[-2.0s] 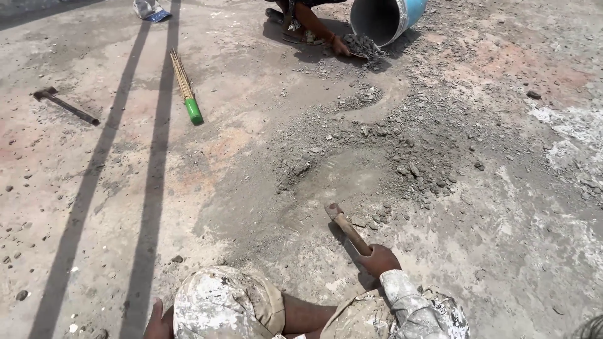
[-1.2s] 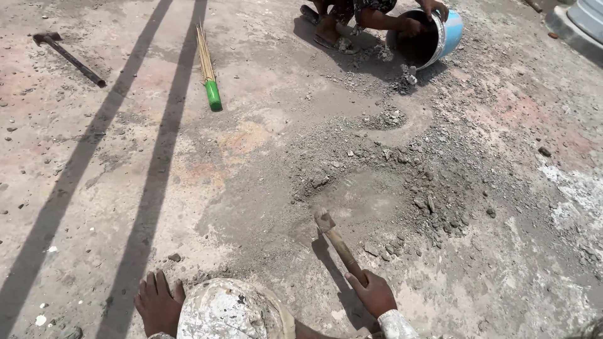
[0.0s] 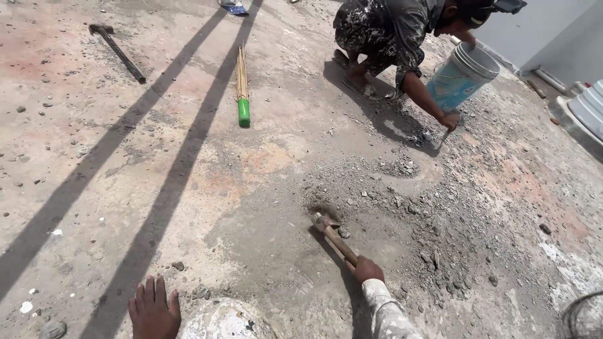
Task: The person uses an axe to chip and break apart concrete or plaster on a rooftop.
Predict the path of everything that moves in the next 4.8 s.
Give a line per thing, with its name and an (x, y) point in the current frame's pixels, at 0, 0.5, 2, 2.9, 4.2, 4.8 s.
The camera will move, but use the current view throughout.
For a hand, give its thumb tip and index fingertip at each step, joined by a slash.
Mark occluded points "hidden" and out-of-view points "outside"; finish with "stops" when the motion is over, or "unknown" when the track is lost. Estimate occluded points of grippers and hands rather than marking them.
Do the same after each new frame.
wooden-handled axe with reddish blade: (336, 241) (294, 253) (316, 255) (371, 222) stops
left hand: (174, 294)/(158, 280) (179, 294)/(161, 279) (178, 299)/(160, 283) (182, 304)/(165, 287) (174, 300)/(158, 283) (178, 296)/(162, 279)
right hand: (342, 261)/(352, 263) (321, 262)/(334, 254) (338, 265)/(349, 262) (370, 241)/(384, 256) (371, 235)/(383, 245) (374, 236)/(387, 248)

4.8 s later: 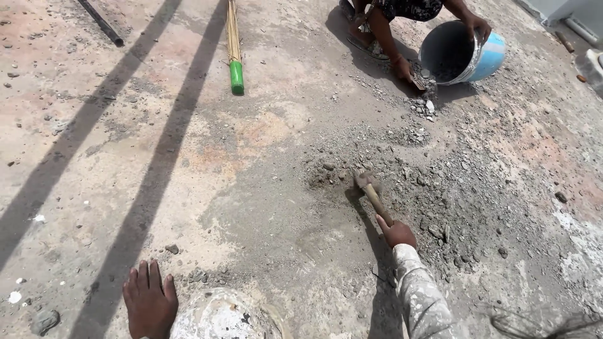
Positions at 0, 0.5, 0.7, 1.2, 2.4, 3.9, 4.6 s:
wooden-handled axe with reddish blade: (375, 201) (364, 192) (378, 188) (376, 200) (335, 219) (287, 214) (312, 203)
right hand: (374, 215)/(387, 227) (371, 209)/(382, 209) (375, 203)/(385, 218) (376, 208)/(389, 219) (347, 239)/(360, 240) (314, 225)/(330, 221) (329, 220)/(344, 219)

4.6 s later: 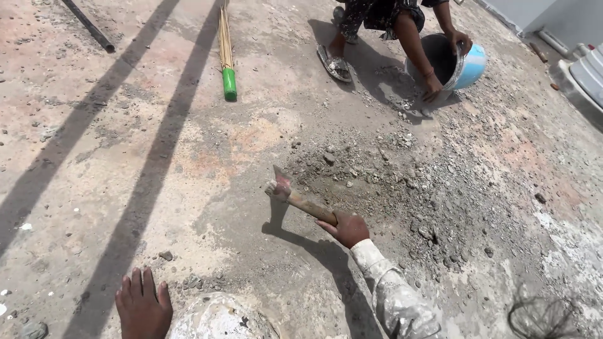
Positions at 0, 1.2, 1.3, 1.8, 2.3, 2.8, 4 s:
wooden-handled axe with reddish blade: (303, 204) (369, 180) (359, 182) (331, 176) (266, 199) (296, 169) (362, 173)
right hand: (320, 221)/(335, 220) (361, 191)/(373, 209) (354, 194)/(364, 209) (329, 197)/(341, 206) (295, 212)/(306, 206) (309, 191)/(320, 191) (356, 187)/(368, 199)

